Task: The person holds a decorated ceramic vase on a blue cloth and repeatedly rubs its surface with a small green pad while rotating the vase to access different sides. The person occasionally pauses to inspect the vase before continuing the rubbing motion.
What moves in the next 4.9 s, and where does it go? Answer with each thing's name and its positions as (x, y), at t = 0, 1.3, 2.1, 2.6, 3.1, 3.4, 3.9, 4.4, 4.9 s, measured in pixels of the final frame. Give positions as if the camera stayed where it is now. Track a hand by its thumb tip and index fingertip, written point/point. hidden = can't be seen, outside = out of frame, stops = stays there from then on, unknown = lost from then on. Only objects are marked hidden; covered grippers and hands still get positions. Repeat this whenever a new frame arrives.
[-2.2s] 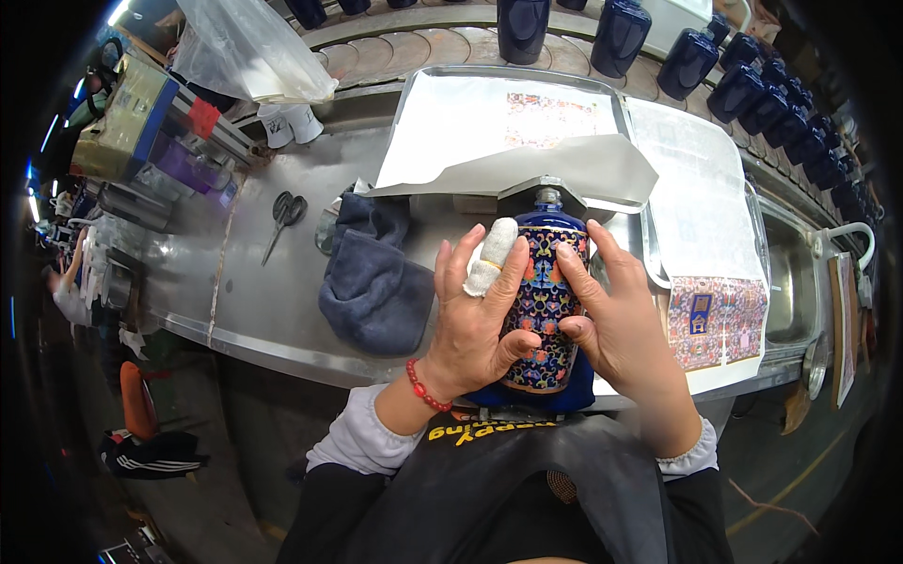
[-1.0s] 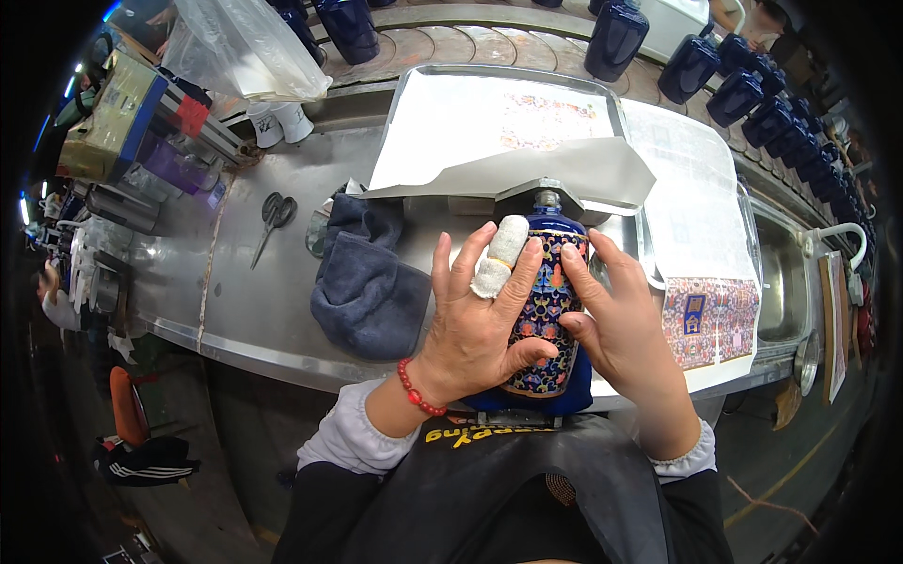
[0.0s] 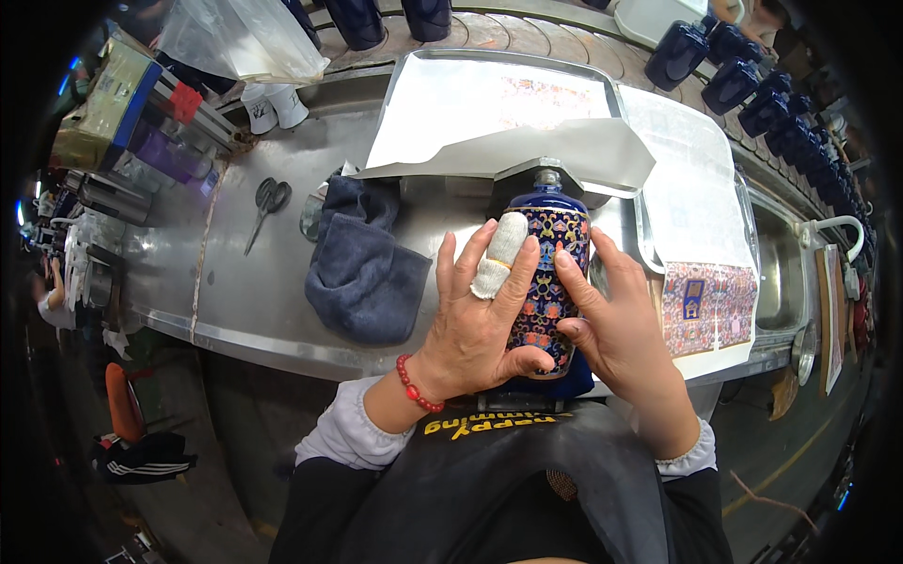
small green pad: hidden (616, 346) hidden hidden hidden hidden hidden (597, 318) (572, 240)
left hand: (557, 375)/(529, 241) (515, 411)/(519, 342) (513, 415)/(522, 352) (520, 429)/(529, 367) (525, 417)/(528, 359) (519, 427)/(524, 362) (514, 422)/(516, 361) (527, 402)/(521, 341) (536, 373)/(499, 286)
right hand: (559, 323)/(557, 259) (612, 353)/(614, 327) (588, 357)/(571, 324) stops

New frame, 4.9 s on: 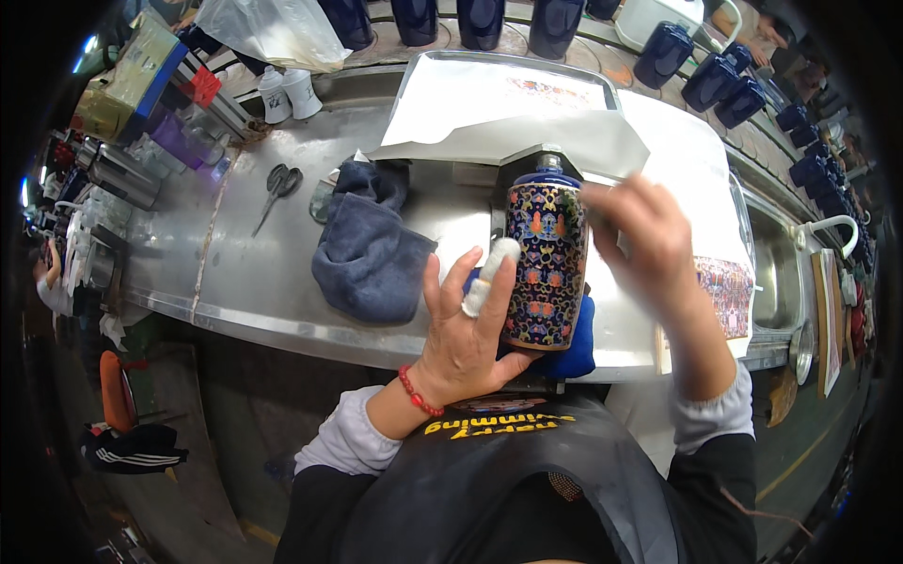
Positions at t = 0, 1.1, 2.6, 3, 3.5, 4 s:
small green pad: (573, 206) hidden hidden hidden (576, 251) (577, 319)
left hand: (538, 354)/(504, 260) (530, 256)/(510, 183) (541, 257)/(507, 191) (534, 246)/(503, 187) (551, 368)/(520, 237) (545, 353)/(523, 255)
right hand: (573, 217)/(565, 181) (609, 271)/(593, 233) (588, 298)/(559, 264) (588, 297)/(560, 266) (605, 279)/(593, 248) (592, 316)/(578, 296)

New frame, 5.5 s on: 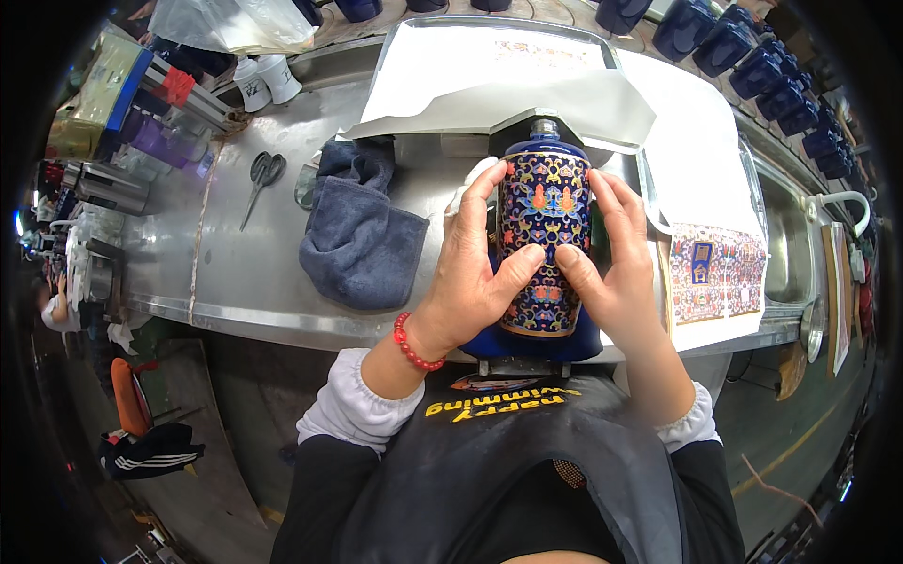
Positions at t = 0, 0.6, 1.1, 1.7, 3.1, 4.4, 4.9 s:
small green pad: hidden hidden hidden (572, 225) (561, 326) (562, 302) (603, 304)
left hand: (537, 254)/(496, 166) (546, 260)/(498, 164) (546, 297)/(488, 174) (546, 345)/(539, 278) (536, 327)/(494, 229) (542, 331)/(500, 231) (540, 327)/(504, 229)
right hand: (557, 251)/(594, 173) (560, 253)/(594, 174) (563, 258)/(593, 178) (594, 257)/(592, 225) (573, 315)/(561, 298) (568, 313)/(571, 290) (600, 294)/(604, 253)

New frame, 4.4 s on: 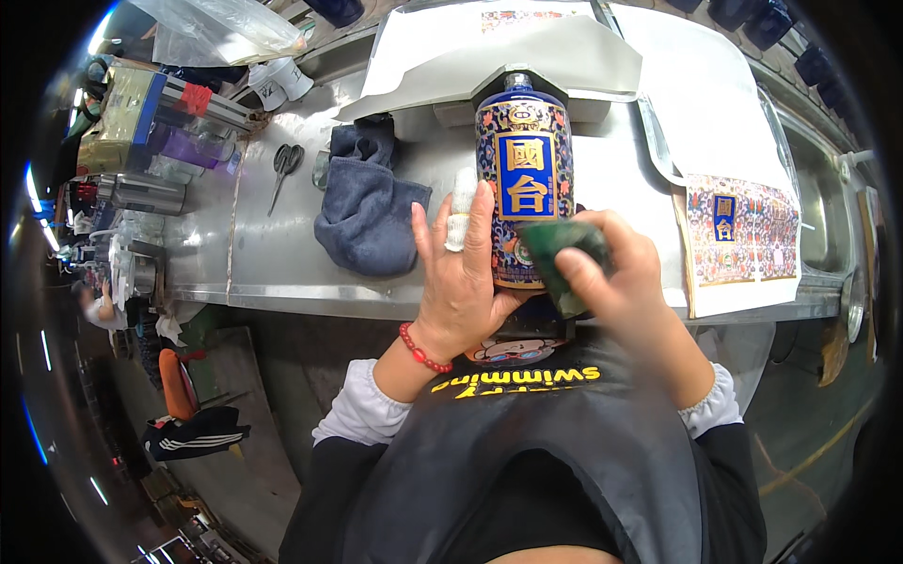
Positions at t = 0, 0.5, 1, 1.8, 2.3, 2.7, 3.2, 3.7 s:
small green pad: (563, 258) (608, 259) (564, 234) (575, 162) (597, 167) (592, 168) (609, 173) (580, 83)
left hand: (545, 289)/(481, 186) (543, 286)/(487, 184) (538, 287)/(479, 189) (547, 288)/(500, 186) (525, 296)/(461, 154) (550, 245)/(534, 111) (543, 178)/(535, 95) (547, 292)/(534, 198)
right hand: (569, 269)/(573, 245) (601, 248)/(605, 206) (570, 226)/(567, 173) (574, 144)/(564, 100) (593, 144)/(586, 111) (591, 148)/(584, 114) (608, 148)/(608, 127) (580, 85)/(578, 67)

